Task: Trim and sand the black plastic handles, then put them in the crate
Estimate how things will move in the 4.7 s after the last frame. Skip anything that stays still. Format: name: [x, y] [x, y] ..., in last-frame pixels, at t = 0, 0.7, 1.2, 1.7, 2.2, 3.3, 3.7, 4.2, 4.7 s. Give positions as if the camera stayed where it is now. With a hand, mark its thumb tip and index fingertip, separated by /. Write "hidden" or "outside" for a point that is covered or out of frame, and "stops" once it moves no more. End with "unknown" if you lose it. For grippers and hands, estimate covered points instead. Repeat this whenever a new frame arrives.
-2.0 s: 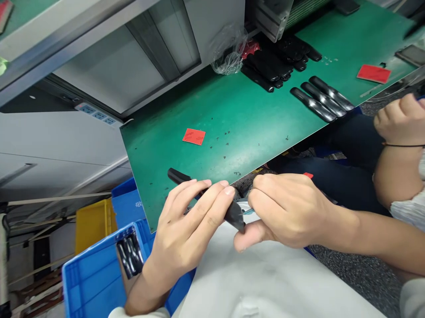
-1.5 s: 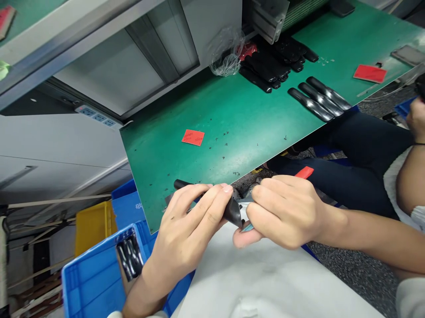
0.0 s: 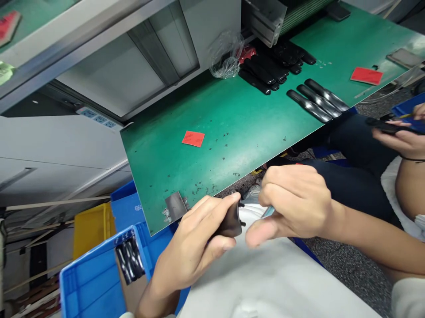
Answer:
black plastic handle: [222, 223] [229, 219] [219, 222] [222, 223] [223, 223] [221, 226] [213, 219] [213, 225] [213, 230]
red-handled trimming knife: [282, 193] [272, 200] [280, 195] [270, 186] [273, 191] [273, 187] [274, 188] [247, 178] [260, 176]
left hand: [234, 245]/[240, 197] [231, 231]/[236, 195] [227, 233]/[229, 184] [224, 235]/[236, 191] [228, 235]/[239, 191] [225, 241]/[234, 193] [218, 228]/[225, 185] unknown
right hand: [243, 246]/[270, 212] [234, 256]/[260, 221] [241, 241]/[267, 215] [229, 240]/[260, 207] [232, 244]/[264, 211] [229, 238]/[268, 211] [226, 229]/[263, 209] [212, 230]/[239, 193] [215, 219]/[248, 193]

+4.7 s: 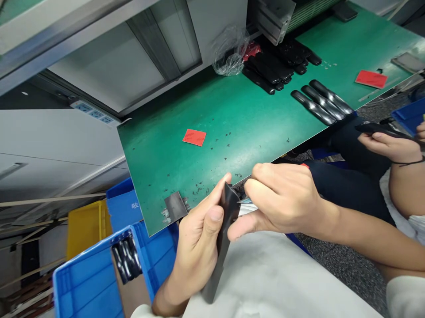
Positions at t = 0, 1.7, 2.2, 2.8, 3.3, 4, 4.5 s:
black plastic handle: [222, 241] hidden hidden [219, 205] [205, 198] [174, 212] [146, 224]
red-handled trimming knife: [274, 184] [257, 212] [258, 219] [255, 224] [254, 227] [256, 144] [251, 140]
red-backed sanding pad: [194, 137] [194, 137] [194, 137] [194, 137] [194, 137] [194, 137] [182, 134]
right hand: [226, 230]/[259, 201] [220, 255]/[246, 230] [220, 270]/[248, 239] [221, 284]/[246, 245] [217, 254]/[244, 245] [224, 143]/[227, 130] [181, 143]/[186, 138]

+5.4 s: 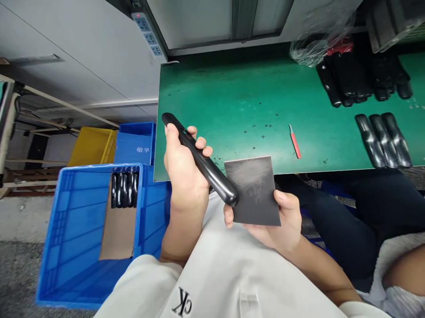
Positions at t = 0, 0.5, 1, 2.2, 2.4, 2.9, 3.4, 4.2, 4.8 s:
black plastic handle: [201, 160] [195, 163] [181, 156] [180, 145] [179, 144] [177, 146] [171, 152] [203, 174] [217, 214]
red-handled trimming knife: [294, 142] [294, 142] [296, 132] [255, 182] [252, 184] [249, 181] [305, 124] [321, 126] [321, 126]
red-backed sanding pad: [252, 191] [252, 117] [252, 117] [252, 117] [252, 117] [252, 117] [252, 117] [263, 114] [243, 155]
left hand: [171, 122]/[180, 127] [166, 130]/[173, 133] [152, 118]/[151, 124] [151, 93]/[133, 101] [149, 94]/[130, 103] [138, 102]/[128, 110] [140, 100]/[130, 112] [195, 124]/[206, 117] [244, 159]/[249, 158]
right hand: [278, 188]/[238, 186] [264, 142]/[273, 126] [286, 131]/[282, 133] [179, 206]/[230, 189] [184, 202]/[234, 190] [189, 198]/[233, 196] [247, 143]/[254, 139] [266, 120]/[243, 111] [251, 135]/[237, 118]

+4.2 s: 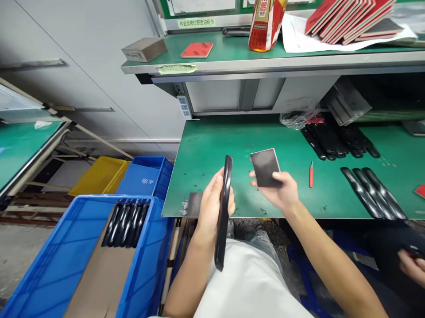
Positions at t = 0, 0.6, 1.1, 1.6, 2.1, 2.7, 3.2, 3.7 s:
black plastic handle: [224, 212] [238, 247] [228, 214] [248, 232] [246, 222] [259, 224] [212, 178] [216, 188]
red-backed sanding pad: [266, 168] [253, 198] [306, 195] [251, 250] [296, 173] [308, 145] [292, 187] [267, 210]
left hand: [223, 174]/[228, 167] [259, 203]/[259, 201] [232, 179]/[237, 173] [262, 200]/[261, 191] [243, 197]/[251, 186] [271, 216]/[280, 234] [187, 155]/[197, 161] [195, 160]/[202, 169]
right hand: [269, 173]/[252, 163] [259, 183]/[248, 169] [304, 215]/[299, 184] [264, 267]/[244, 264] [296, 181]/[285, 158] [283, 220]/[276, 192] [294, 196]/[287, 170] [252, 193]/[265, 183]

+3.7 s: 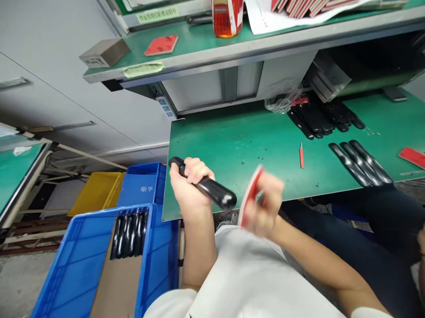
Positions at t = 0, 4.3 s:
red-backed sanding pad: [250, 196] [235, 162]
left hand: [177, 159]/[184, 168] [204, 183]/[202, 182]
right hand: [237, 182]/[242, 171] [280, 213]/[282, 213]

